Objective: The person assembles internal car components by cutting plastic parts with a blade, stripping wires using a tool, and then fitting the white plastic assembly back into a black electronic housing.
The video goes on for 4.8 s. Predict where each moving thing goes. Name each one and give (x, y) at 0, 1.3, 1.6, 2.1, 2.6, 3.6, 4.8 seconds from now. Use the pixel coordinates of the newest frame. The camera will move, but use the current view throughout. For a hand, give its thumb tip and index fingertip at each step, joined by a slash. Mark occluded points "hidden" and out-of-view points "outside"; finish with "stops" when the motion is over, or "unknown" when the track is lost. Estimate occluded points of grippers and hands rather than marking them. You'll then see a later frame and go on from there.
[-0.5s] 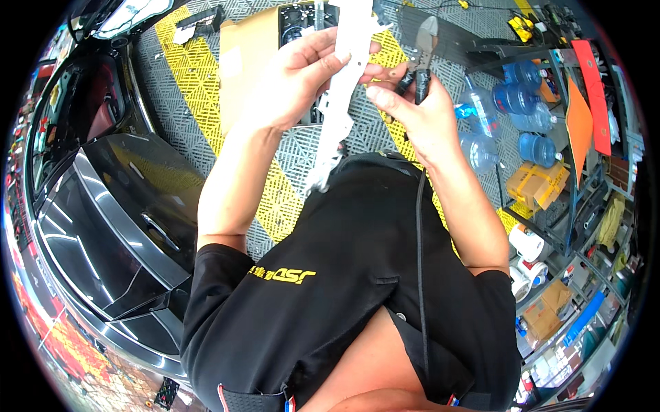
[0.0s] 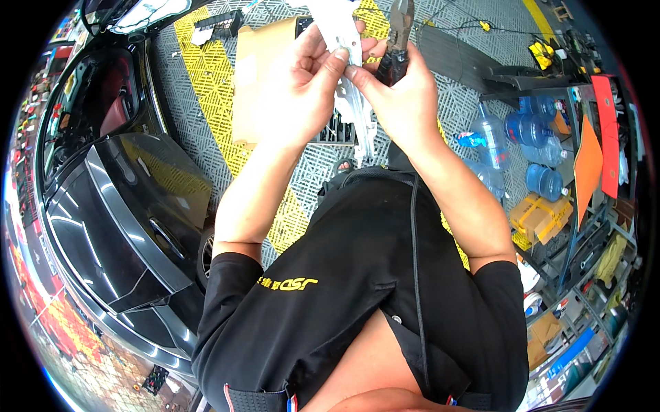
long white plastic assembly strip: (344, 57) outside outside hidden hidden outside outside
black-handled cutting pliers: (397, 43) (498, 61) (480, 5) outside outside outside outside
left hand: (346, 51)/(348, 18) outside unknown
right hand: (350, 72)/(371, 56) (486, 67)/(490, 70) (473, 14)/(477, 16) outside outside outside outside

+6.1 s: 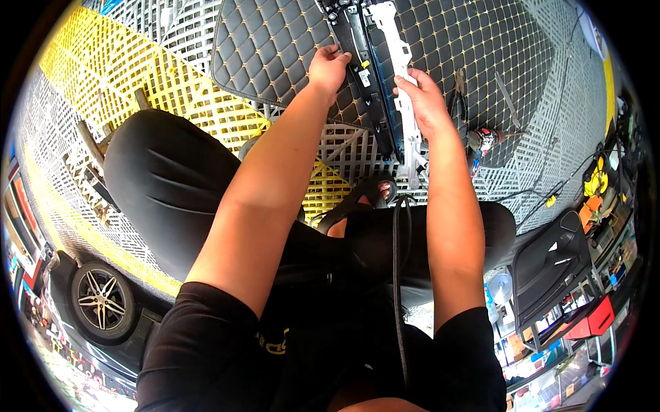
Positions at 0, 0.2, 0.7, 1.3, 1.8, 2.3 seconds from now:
long white plastic assembly strip: (404, 88) (405, 83) (409, 99) (426, 62) (411, 67) (393, 66)
left hand: (349, 54)/(337, 48) (350, 55)/(337, 47) (350, 57)/(346, 51) (343, 55)/(339, 47) (386, 31)/(366, 23) (391, 33)/(384, 29)
right hand: (397, 76)/(398, 71) (397, 78)/(401, 71) (404, 79)/(400, 73) (469, 73)/(463, 72) (430, 90)/(422, 87) (410, 109)/(425, 104)

